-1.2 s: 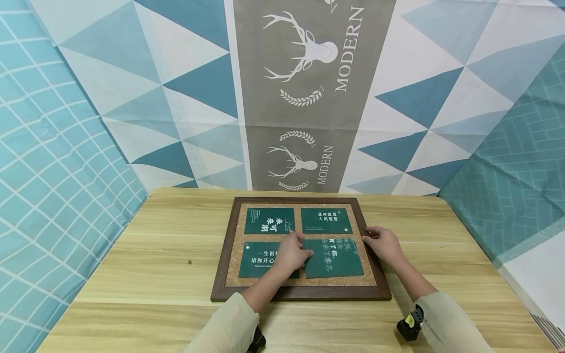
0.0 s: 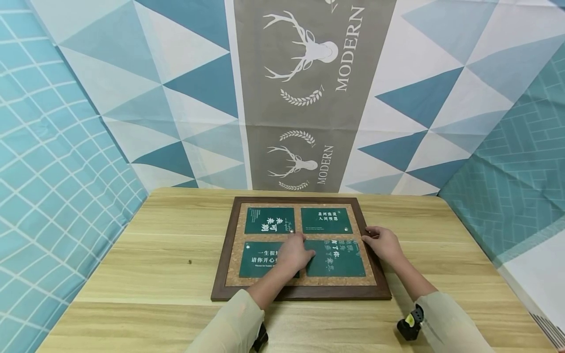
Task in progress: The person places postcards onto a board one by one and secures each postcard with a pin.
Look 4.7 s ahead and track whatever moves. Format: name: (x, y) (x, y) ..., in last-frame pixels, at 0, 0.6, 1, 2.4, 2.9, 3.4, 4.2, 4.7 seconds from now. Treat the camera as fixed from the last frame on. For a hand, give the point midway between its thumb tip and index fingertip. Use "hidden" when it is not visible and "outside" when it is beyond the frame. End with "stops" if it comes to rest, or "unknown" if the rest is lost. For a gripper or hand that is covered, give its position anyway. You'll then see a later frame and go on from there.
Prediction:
left hand: (306, 247) (306, 247) (306, 247) (280, 246) (261, 245) (241, 245) (212, 248) (193, 251)

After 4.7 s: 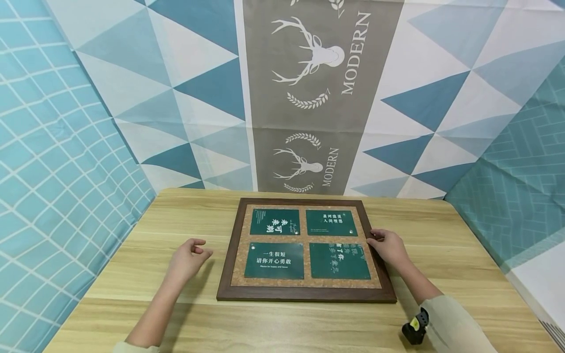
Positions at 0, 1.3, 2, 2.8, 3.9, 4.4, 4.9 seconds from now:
small metal thumbtack: hidden hidden (197, 258) (202, 253) (209, 248) (214, 244) (221, 242)
left hand: (199, 250) (187, 264) (188, 264) (192, 257) (201, 252) (206, 248) (213, 245)

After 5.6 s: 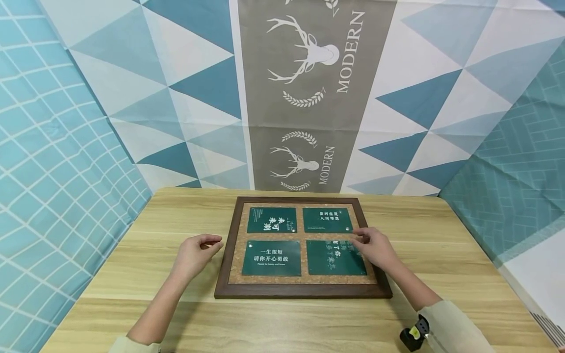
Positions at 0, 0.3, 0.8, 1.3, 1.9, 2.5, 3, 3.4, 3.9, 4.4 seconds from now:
small metal thumbtack: (222, 240) (224, 239) (235, 237) (245, 236) (253, 236) (267, 235) (275, 236) (282, 238) (288, 241) (294, 245)
left hand: (214, 244) (217, 242) (227, 240) (238, 239) (248, 239) (261, 238) (269, 240) (276, 241) (283, 245) (290, 249)
right hand: (349, 238) (346, 238) (344, 241) (341, 243) (338, 244) (337, 247) (336, 250) stops

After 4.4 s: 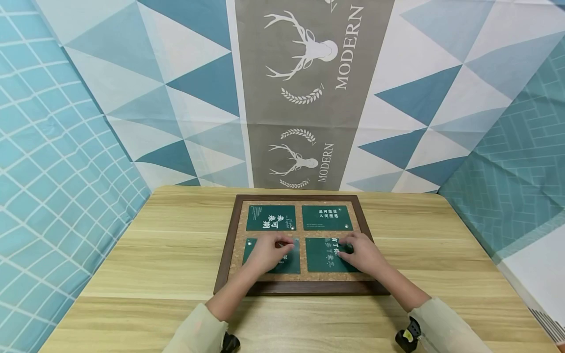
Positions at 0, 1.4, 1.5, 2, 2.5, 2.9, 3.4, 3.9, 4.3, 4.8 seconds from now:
small metal thumbtack: (293, 243) (313, 264) (314, 265) (315, 266) (315, 267) hidden hidden hidden hidden hidden
left hand: (289, 247) (309, 267) stops

